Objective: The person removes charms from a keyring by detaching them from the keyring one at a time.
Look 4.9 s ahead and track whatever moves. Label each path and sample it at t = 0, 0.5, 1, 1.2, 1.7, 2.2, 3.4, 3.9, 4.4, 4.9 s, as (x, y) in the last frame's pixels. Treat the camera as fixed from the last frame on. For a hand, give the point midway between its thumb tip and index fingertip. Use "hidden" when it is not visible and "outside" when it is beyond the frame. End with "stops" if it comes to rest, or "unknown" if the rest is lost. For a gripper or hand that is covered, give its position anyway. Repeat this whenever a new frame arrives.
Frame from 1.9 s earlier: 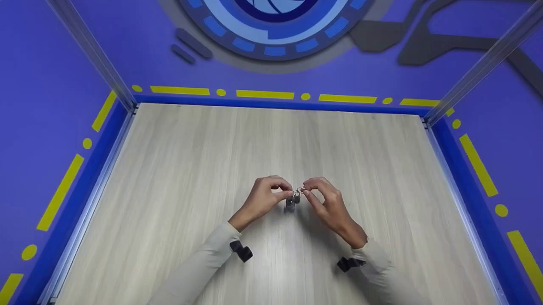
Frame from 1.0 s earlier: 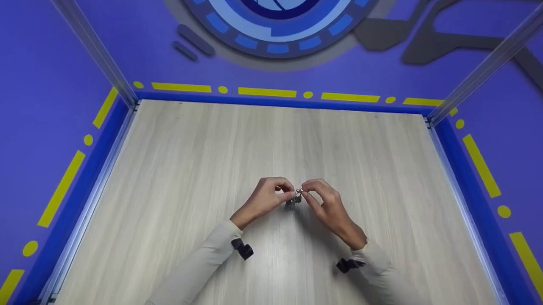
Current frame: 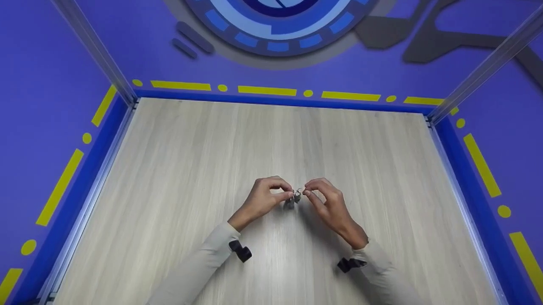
metal keyring with tag and charms: (293, 197) (292, 196) (293, 196) (294, 196) (293, 196) (289, 198) (281, 194) (284, 194) (287, 193) (289, 193)
gray-blue figure charm with ring: (298, 197) (297, 197) (297, 196) (298, 197) (297, 198) (302, 195) (312, 187) stops
left hand: (297, 197) (294, 195) (297, 195) (298, 196) (297, 197) (294, 196) (286, 192) (289, 193) (293, 191) (295, 192)
right hand: (308, 194) (307, 194) (304, 193) (304, 195) (305, 195) (311, 193) (321, 181) (319, 177) stops

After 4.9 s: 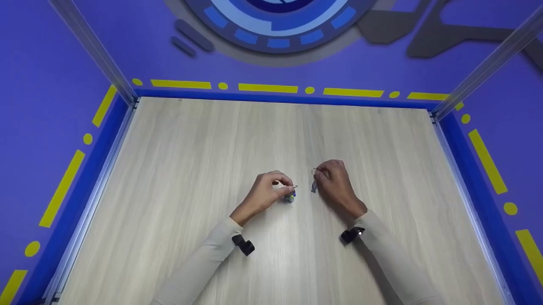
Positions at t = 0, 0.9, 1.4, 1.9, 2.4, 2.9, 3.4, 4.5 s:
metal keyring with tag and charms: (291, 192) (294, 186) (292, 186) (293, 186) (295, 186) (298, 187) stops
left hand: (297, 191) (300, 184) (299, 183) (298, 183) (299, 182) (302, 183) stops
right hand: (319, 175) (301, 187) (297, 186) (300, 186) (303, 187) (311, 183) stops

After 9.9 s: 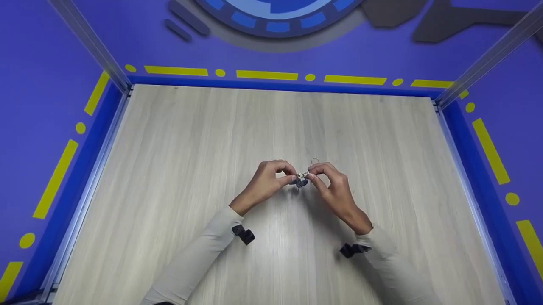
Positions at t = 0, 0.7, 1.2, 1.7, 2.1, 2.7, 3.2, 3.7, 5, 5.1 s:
metal keyring with tag and charms: (297, 180) (296, 183) (296, 183) (296, 182) (295, 183) (295, 184) (294, 186) (293, 186) (285, 185) (285, 185)

